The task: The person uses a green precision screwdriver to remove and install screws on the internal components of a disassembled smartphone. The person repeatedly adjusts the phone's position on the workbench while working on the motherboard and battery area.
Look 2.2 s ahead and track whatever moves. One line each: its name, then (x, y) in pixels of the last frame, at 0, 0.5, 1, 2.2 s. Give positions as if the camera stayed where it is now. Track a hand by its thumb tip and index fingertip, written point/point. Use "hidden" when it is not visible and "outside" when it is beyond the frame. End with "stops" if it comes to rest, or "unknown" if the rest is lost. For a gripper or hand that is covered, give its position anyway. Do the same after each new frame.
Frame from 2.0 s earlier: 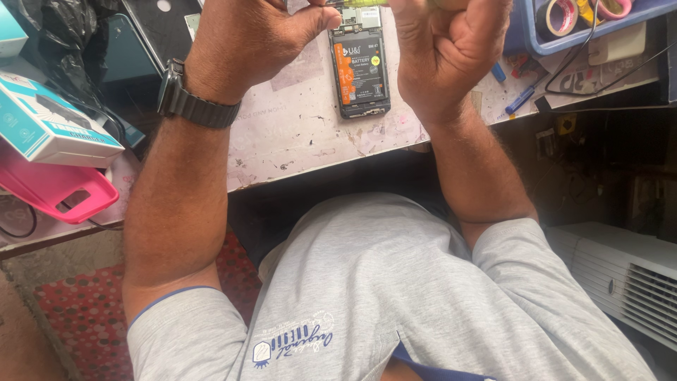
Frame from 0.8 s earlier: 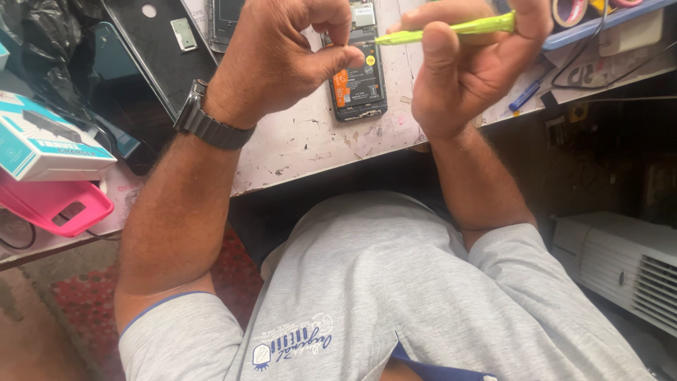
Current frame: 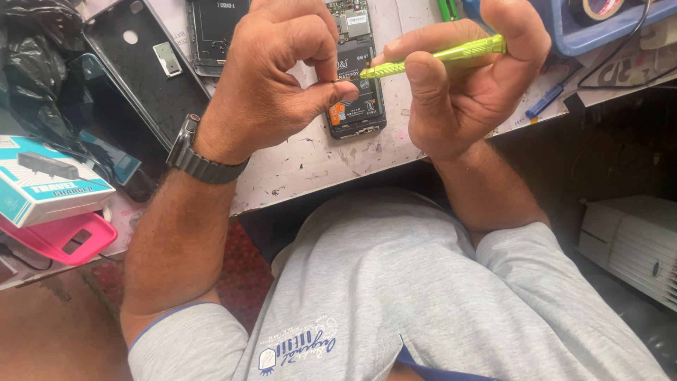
green precision screwdriver: (427, 58) (421, 59) (414, 65) (416, 57)
left hand: (355, 95)/(315, 84) (352, 87)/(311, 81) (351, 77)/(309, 78) (349, 70)/(308, 72)
right hand: (419, 68)/(494, 6) (407, 62)/(479, 13) (401, 72)/(469, 31) (400, 60)/(467, 19)

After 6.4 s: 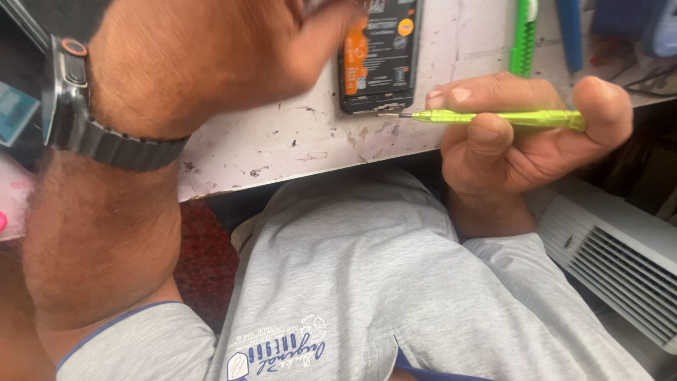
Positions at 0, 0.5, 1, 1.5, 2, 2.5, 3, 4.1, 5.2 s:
green precision screwdriver: (489, 119) (486, 63) (481, 51) (479, 54) (477, 51) (478, 50) (475, 48) (471, 42) (466, 43)
left hand: (333, 22)/(326, 20) (364, 92)/(368, 57) (374, 62)/(364, 49) (376, 65)/(362, 44) (372, 64)/(361, 44) (373, 63)/(359, 46) (372, 60)/(355, 45) (363, 53)/(348, 42) (339, 13)/outside
right hand: (493, 132)/(592, 85) (482, 77)/(579, 19) (476, 59)/(577, 1) (469, 61)/(574, 10) (465, 58)/(571, 6) (467, 58)/(571, 5) (464, 54)/outside (459, 44)/outside (454, 41)/outside

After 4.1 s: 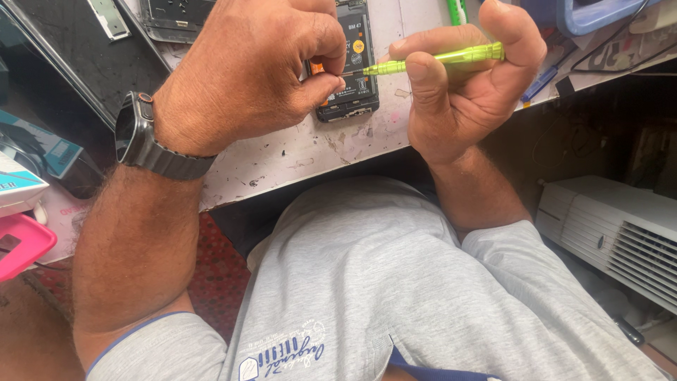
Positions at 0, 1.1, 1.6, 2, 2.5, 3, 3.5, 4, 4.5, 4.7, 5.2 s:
green precision screwdriver: (426, 61) (422, 63) (425, 65) (429, 65) (428, 67) (424, 68) (423, 69) (419, 70) stops
left hand: (339, 82)/(324, 75) (318, 52)/(300, 29) (328, 72)/(309, 30) (332, 69)/(307, 31) (336, 68)/(310, 32) (335, 68)/(306, 34) (335, 68)/(301, 36) (336, 67)/(305, 32) (335, 67)/(300, 37) (335, 66)/(301, 38) (335, 68)/(307, 35)
right hand: (417, 64)/(490, 12) (413, 62)/(480, 16) (418, 65)/(487, 20) (422, 64)/(490, 20) (420, 66)/(490, 23) (417, 64)/(485, 22) (414, 65)/(482, 20) (409, 65)/(471, 24) (406, 66)/(464, 25) stops

